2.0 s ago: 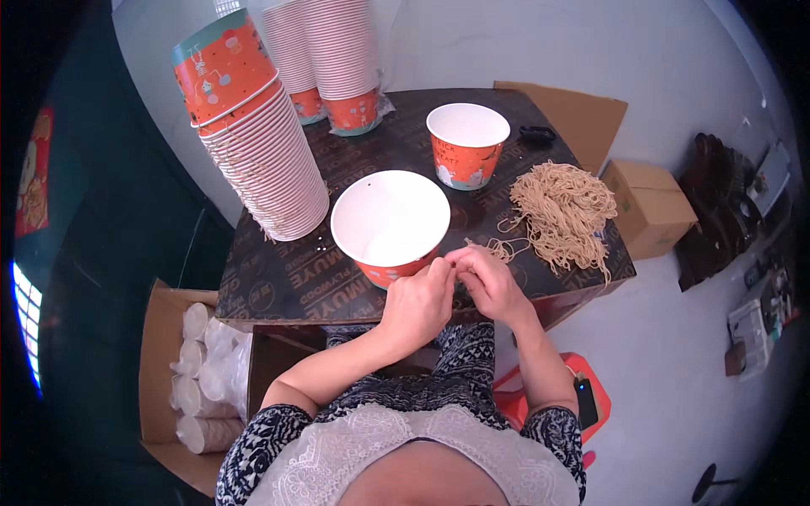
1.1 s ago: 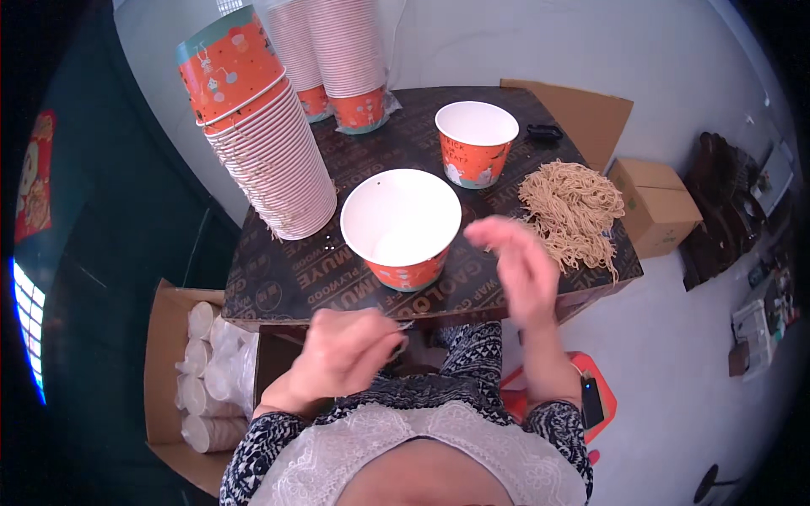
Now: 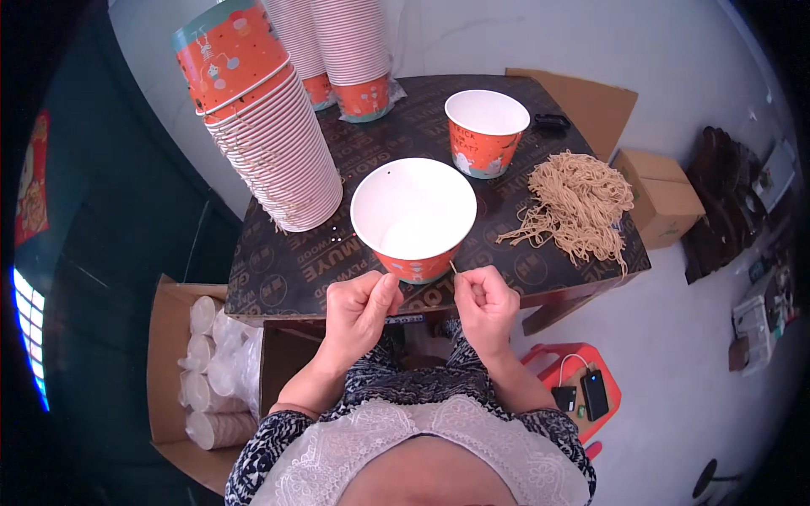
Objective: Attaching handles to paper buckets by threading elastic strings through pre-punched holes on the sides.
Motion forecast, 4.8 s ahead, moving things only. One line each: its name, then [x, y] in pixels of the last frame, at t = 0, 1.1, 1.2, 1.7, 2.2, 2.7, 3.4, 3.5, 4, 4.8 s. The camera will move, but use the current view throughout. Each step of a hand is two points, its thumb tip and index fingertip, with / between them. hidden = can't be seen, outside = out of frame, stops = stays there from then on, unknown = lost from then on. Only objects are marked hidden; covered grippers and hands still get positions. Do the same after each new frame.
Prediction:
orange paper bucket: [414, 220] [414, 220] [413, 217] [415, 217] [424, 220] [433, 221] [435, 222] stops
tan elastic string: [456, 271] [445, 254] [448, 253] [450, 252] [484, 291] [496, 273] [491, 299] [484, 307] [490, 302] [491, 301]
left hand: [394, 274]/[395, 304] [423, 238]/[443, 217] [431, 250]/[446, 242] [441, 233]/[433, 241] [451, 242]/[453, 240] [463, 245]/[462, 244] [462, 245]/[460, 239] [461, 244]/[458, 238] [461, 247]/[462, 241] [465, 243]/[458, 233]
right hand: [456, 276]/[460, 287] [449, 253]/[452, 261] [448, 252]/[451, 258] [455, 258]/[453, 260] [472, 247]/[468, 254] [496, 230]/[485, 232] [479, 242]/[484, 239] [478, 249]/[481, 246] [484, 239]/[480, 229] [479, 246]/[477, 243]

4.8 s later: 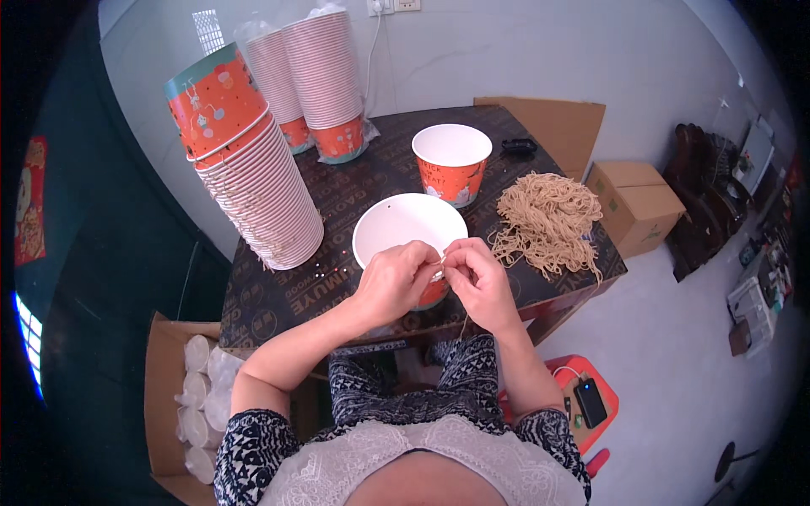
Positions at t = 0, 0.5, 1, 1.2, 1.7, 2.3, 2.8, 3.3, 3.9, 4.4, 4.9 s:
orange paper bucket: [410, 247] [408, 243] [409, 244] [408, 244] [406, 244] [407, 244] [403, 245] [401, 245] [397, 243] [402, 247] [394, 258]
tan elastic string: [464, 320] [463, 320] [447, 260] [447, 265] [440, 266] [453, 313] [452, 315] [448, 324] [456, 283] [471, 277] [458, 273]
left hand: [435, 269]/[428, 260] [430, 265]/[429, 259] [428, 259]/[426, 258] [424, 253]/[422, 255] [425, 252]/[422, 250] [432, 267]/[423, 260] [436, 273]/[425, 270] [428, 271]/[424, 269] [409, 258]/[409, 259] [353, 267]/[358, 257] [418, 297]/[425, 266]
right hand: [449, 270]/[447, 268] [450, 265]/[445, 253] [449, 269]/[452, 267] [449, 285]/[449, 284] [449, 277]/[452, 273] [446, 263]/[441, 271] [446, 265]/[436, 273] [445, 274]/[438, 274] [469, 295]/[470, 293] [483, 280]/[473, 293] [470, 290]/[453, 296]

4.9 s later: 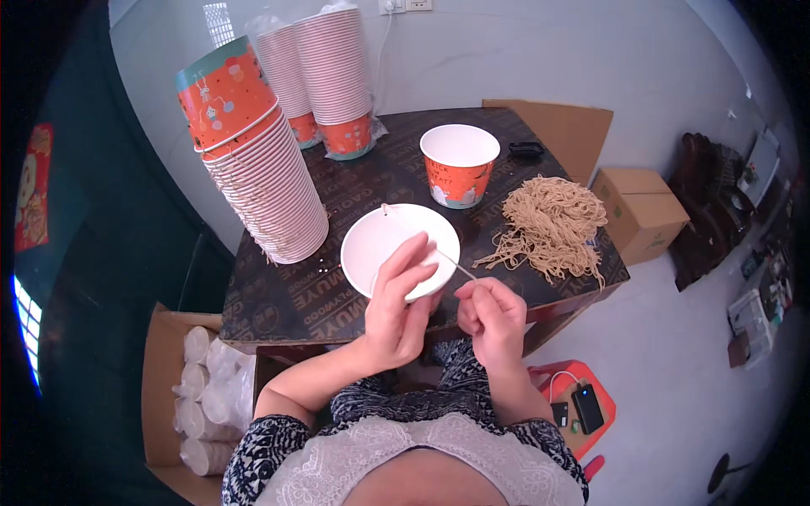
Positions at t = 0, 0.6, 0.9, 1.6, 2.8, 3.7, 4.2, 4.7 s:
orange paper bucket: [400, 254] [401, 263] [403, 262] [403, 262] [403, 262] [402, 251] [410, 251] [418, 251]
tan elastic string: [463, 271] [469, 259] [462, 262] [455, 254] [448, 251] [456, 240] [463, 237] [444, 232]
left hand: [423, 293]/[432, 263] [443, 348]/[436, 320] [426, 348]/[424, 348] [413, 330]/[411, 336] [373, 291]/[375, 285] [423, 271]/[413, 277] [439, 264]/[434, 271] [447, 270]/[445, 269]
right hand: [475, 288]/[458, 294] [493, 278]/[483, 289] [483, 294]/[494, 266] [436, 329]/[441, 328] [431, 306]/[437, 315] [443, 292]/[447, 288] [456, 280]/[456, 274] [448, 233]/[443, 225]

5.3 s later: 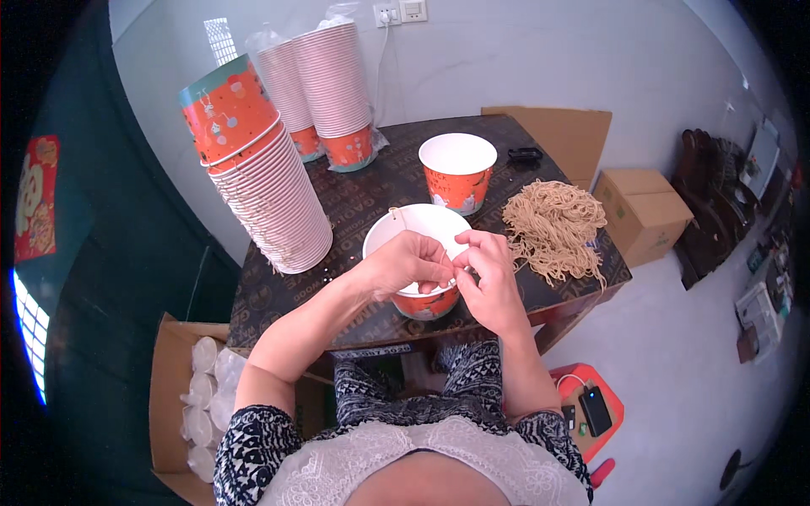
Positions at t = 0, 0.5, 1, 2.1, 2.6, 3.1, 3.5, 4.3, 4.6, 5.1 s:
tan elastic string: [449, 257] [452, 263] [447, 251] [448, 263] [449, 264] [450, 264] [448, 262] [450, 262] [454, 269] [455, 272]
left hand: [449, 278]/[444, 276] [447, 276]/[443, 270] [443, 266]/[438, 261] [441, 266]/[437, 263] [441, 263]/[437, 265] [443, 259]/[437, 264] [444, 265]/[438, 268] [445, 274]/[441, 268] stops

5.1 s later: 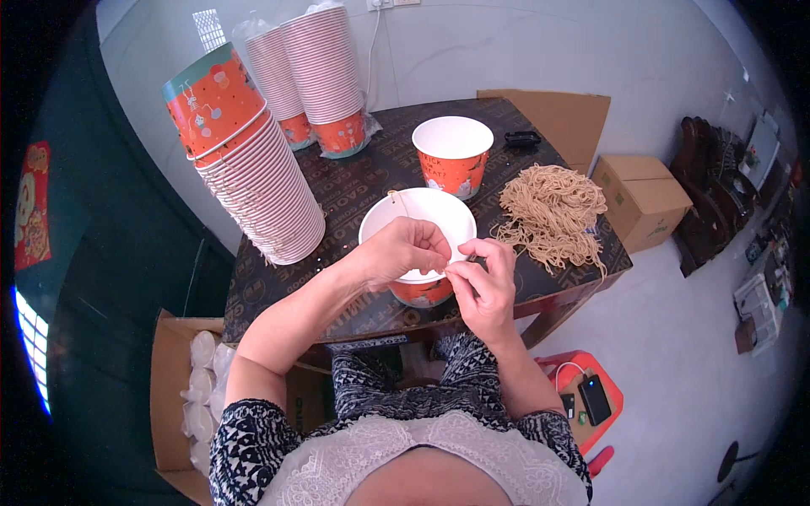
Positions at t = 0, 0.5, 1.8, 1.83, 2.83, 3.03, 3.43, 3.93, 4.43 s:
tan elastic string: [452, 262] [447, 261] [446, 259] [446, 259] [434, 246] [437, 249] [439, 249] [432, 242] [434, 242]
left hand: [445, 268]/[445, 260] [440, 267]/[443, 257] [438, 253]/[444, 234] [437, 253]/[443, 233] [430, 275]/[442, 236] [429, 282]/[441, 242] [429, 284]/[439, 240] [430, 276]/[437, 262] [437, 283]/[438, 267]

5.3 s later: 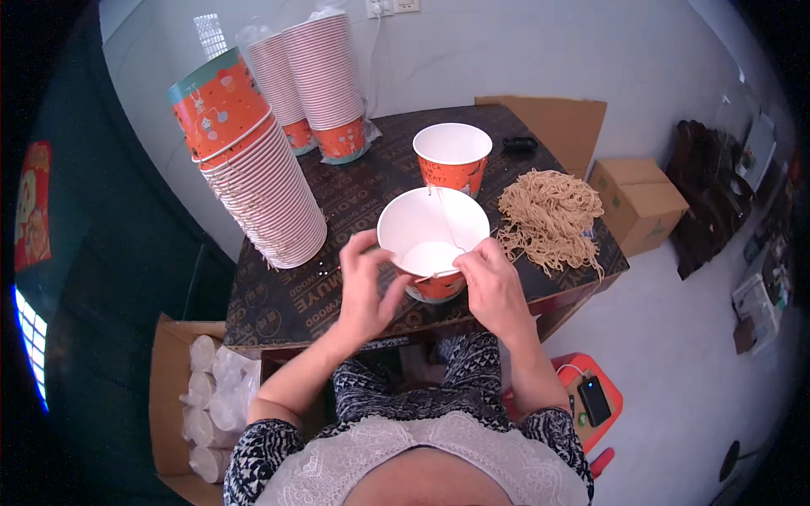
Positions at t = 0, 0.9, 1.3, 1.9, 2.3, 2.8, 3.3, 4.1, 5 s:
orange paper bucket: [434, 244] [393, 249] [424, 264] [438, 271] [437, 269] [140, 221] [150, 74] [224, 106] [225, 112]
tan elastic string: [451, 233] [393, 250] [416, 275] hidden hidden hidden hidden hidden hidden
left hand: [404, 279]/[390, 253] [368, 303]/[364, 296] [380, 309]/[381, 303] [404, 336]/[367, 231] [424, 340]/[368, 252] [179, 252]/[92, 220] [181, 77]/[149, 21] [234, 55]/[219, 56] [425, 183]/[435, 150]
right hand: [464, 268]/[462, 264] [389, 328]/[390, 327] [424, 315]/[425, 286] [425, 312]/[429, 313] [425, 318]/[428, 317] [446, 281]/[441, 277] [439, 287]/[437, 289] [435, 292]/[436, 292] [432, 298]/[433, 299]

